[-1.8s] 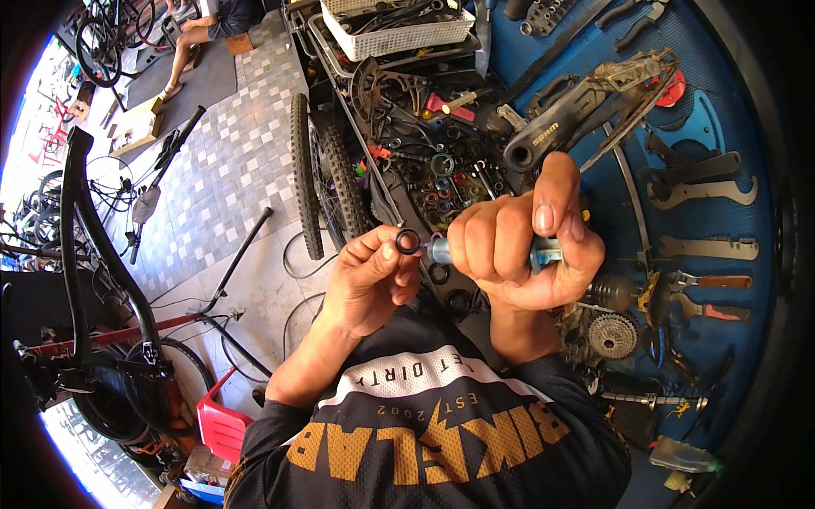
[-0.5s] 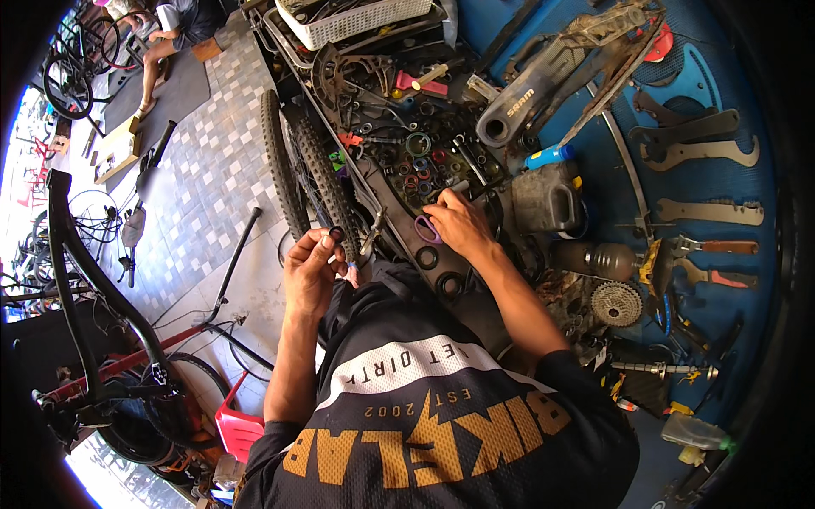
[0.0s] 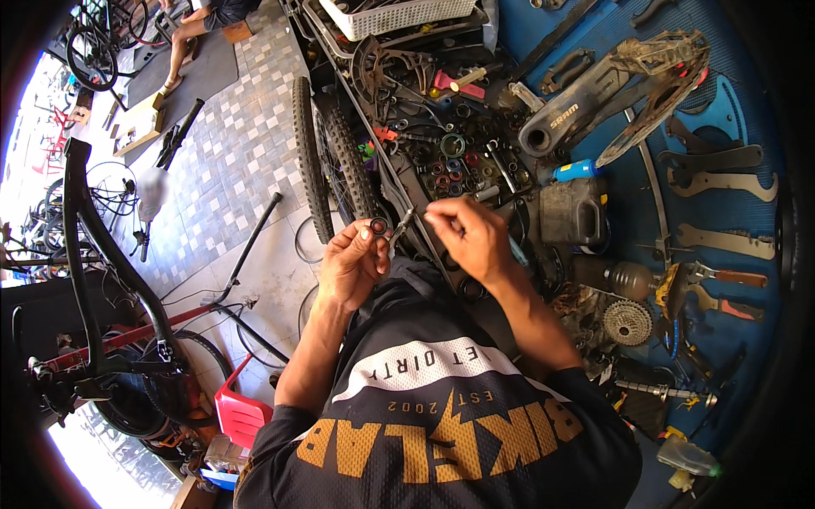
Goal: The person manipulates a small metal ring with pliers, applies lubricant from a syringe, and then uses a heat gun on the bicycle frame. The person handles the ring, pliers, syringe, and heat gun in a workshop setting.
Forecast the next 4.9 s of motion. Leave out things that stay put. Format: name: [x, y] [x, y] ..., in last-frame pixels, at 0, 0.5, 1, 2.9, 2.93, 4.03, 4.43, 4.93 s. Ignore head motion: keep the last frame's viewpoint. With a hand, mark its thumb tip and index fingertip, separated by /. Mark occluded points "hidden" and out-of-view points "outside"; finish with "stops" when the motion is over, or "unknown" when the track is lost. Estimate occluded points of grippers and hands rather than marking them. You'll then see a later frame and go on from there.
small metal bearing ring: [378, 227] [383, 224] [384, 226] [388, 229] [388, 224] [401, 229] [410, 228] [412, 228]
left hand: [363, 229]/[375, 226] [371, 228]/[378, 223] [377, 229]/[378, 225] [382, 230]/[382, 229] [381, 227]/[381, 227] [389, 252]/[406, 230] [388, 245]/[411, 225] [397, 246]/[417, 234]
right hand: [435, 219]/[437, 209] [402, 244]/[390, 229] [396, 229]/[401, 226] [395, 236]/[396, 228] [396, 235]/[396, 224] [408, 243]/[412, 221] [418, 239]/[417, 225] [417, 237]/[417, 233]

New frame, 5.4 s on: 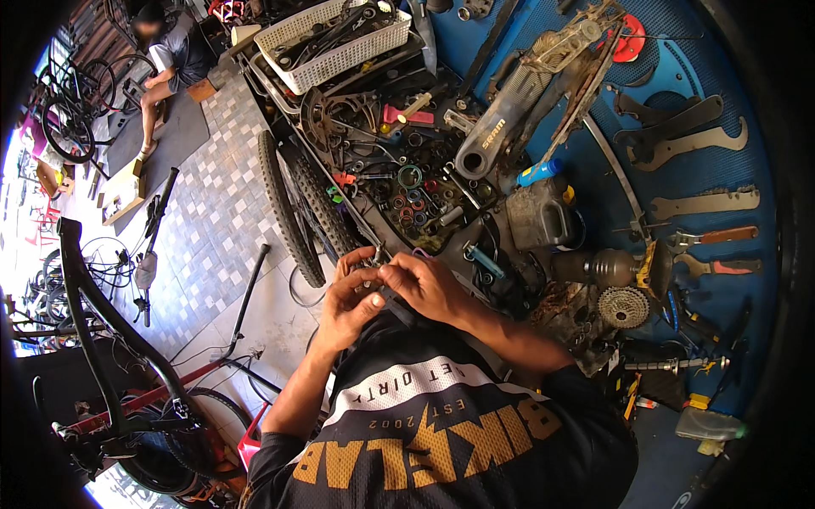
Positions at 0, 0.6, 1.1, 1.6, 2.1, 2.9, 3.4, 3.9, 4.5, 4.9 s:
small metal bearing ring: [378, 268] [381, 266] [380, 268] [363, 271] [343, 301] [344, 382] [308, 409] [282, 469] [286, 493] [291, 496]
left hand: [380, 298]/[384, 275] [382, 297]/[388, 270] [363, 273]/[387, 260] [350, 265]/[372, 258] [334, 296]/[348, 285] [352, 396]/[345, 380] [313, 421]/[310, 406] [295, 478]/[286, 464] [295, 499]/[290, 486] [298, 506]/[293, 493]
right hand: [383, 278]/[392, 277] [386, 277]/[393, 260] [413, 237]/[407, 261] [400, 255]/[408, 255] [354, 314]/[345, 292] [345, 382]/[351, 378] [324, 417]/[307, 405] [288, 474]/[284, 465] [294, 498]/[283, 496] [295, 499]/[291, 493]

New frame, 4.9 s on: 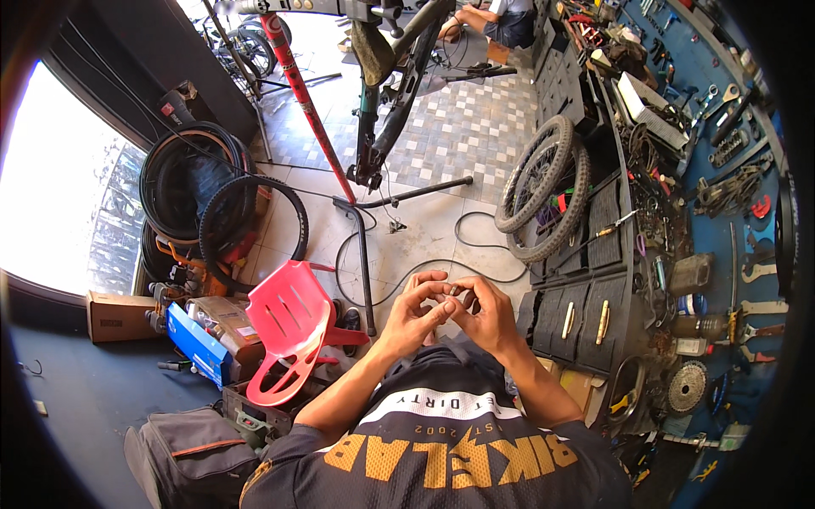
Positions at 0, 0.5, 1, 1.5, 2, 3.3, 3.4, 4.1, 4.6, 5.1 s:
small metal bearing ring: [455, 291] [455, 289] [448, 288] [482, 285] [581, 273] [677, 304] [676, 306] hidden hidden [685, 300]
left hand: [451, 307]/[453, 294] [454, 307]/[451, 293] [444, 301]/[446, 289] [489, 297]/[486, 290] [577, 275]/[574, 275] [586, 215]/[582, 219] [589, 215]/[586, 219] [581, 227]/[577, 232] [576, 231]/[573, 235] [578, 234]/[573, 240]
right hand: [454, 298]/[459, 288] [449, 299]/[455, 291] [445, 297]/[457, 283] [479, 300]/[483, 297] [578, 275]/[582, 267] [673, 303]/[682, 308] [672, 304]/[683, 313] [668, 306]/[665, 315] [674, 303]/[687, 306] [691, 303]/[699, 307]

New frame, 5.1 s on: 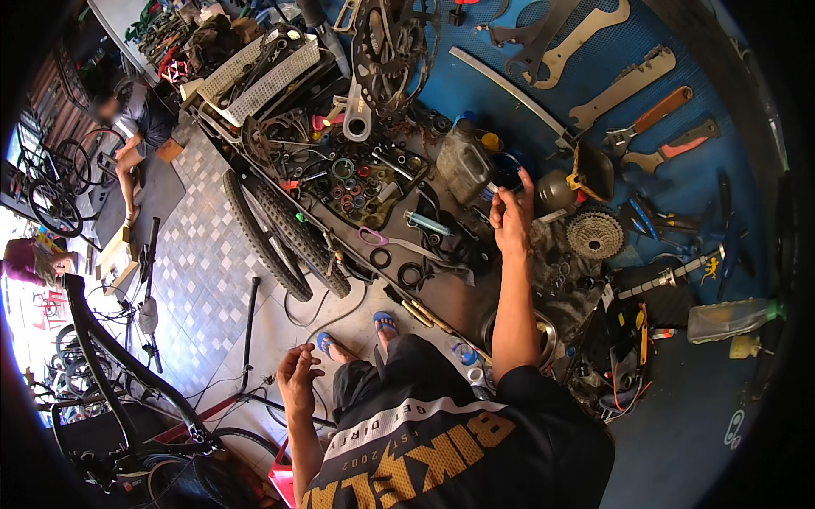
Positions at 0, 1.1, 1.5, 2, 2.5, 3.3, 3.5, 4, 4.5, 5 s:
left hand: [304, 351]/[311, 348] [300, 355]/[306, 351] [309, 356]/[315, 349] [239, 424]/[230, 417] unknown
right hand: [500, 189]/[517, 170] [488, 192]/[500, 179] [500, 183]/[519, 171] [283, 285]/[274, 260] [232, 444]/[212, 431] [227, 424]/[208, 421] [228, 424]/[209, 421] [218, 429]/[209, 420] stops

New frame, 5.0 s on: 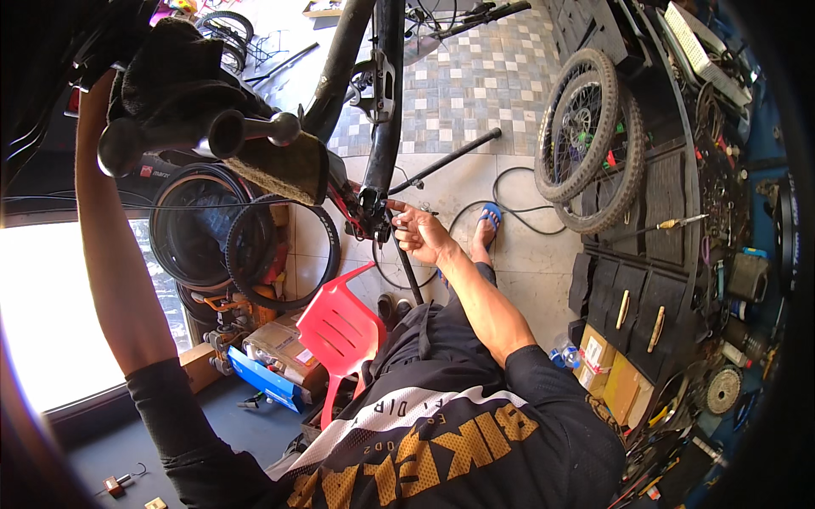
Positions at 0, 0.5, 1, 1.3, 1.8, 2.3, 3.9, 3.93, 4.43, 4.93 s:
left hand: [138, 61]/[121, 53] [140, 54]/[114, 44] [139, 51]/[117, 42] [139, 50]/[119, 42] [136, 50]/[120, 45] [129, 64]/[116, 64] [151, 95]/[148, 76] [168, 101]/[162, 79] [257, 99]/[249, 92] [258, 100]/[253, 100]
right hand: [401, 218]/[385, 205] [398, 224]/[385, 200] [418, 206]/[380, 204] [417, 217]/[383, 204] [406, 222]/[386, 207] [423, 222]/[406, 214] [361, 236]/[383, 191] [361, 233]/[386, 190] [367, 217]/[410, 181] [398, 215]/[413, 187]

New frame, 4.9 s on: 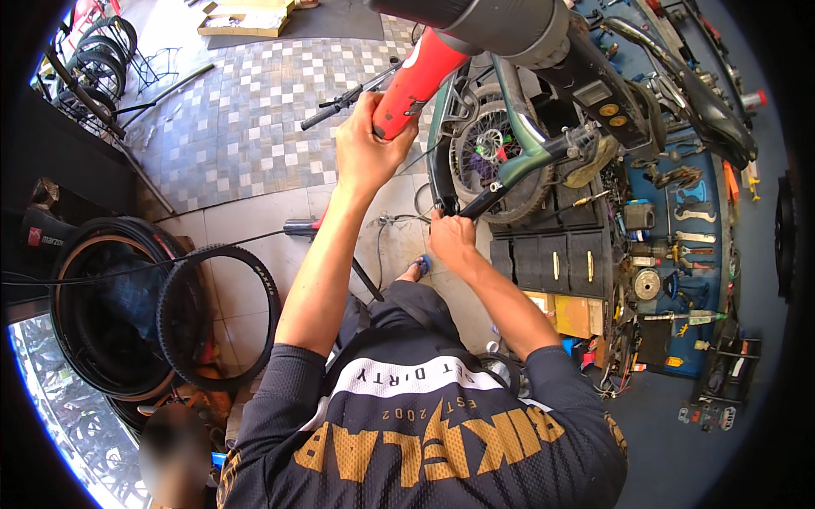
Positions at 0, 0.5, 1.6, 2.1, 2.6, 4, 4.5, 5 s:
right hand: [434, 235]/[441, 209] [422, 251]/[444, 209] [427, 218]/[436, 204] [410, 213]/[433, 204] [436, 217]/[439, 213] [434, 228]/[433, 212] [436, 225]/[438, 220] [428, 231]/[435, 206]

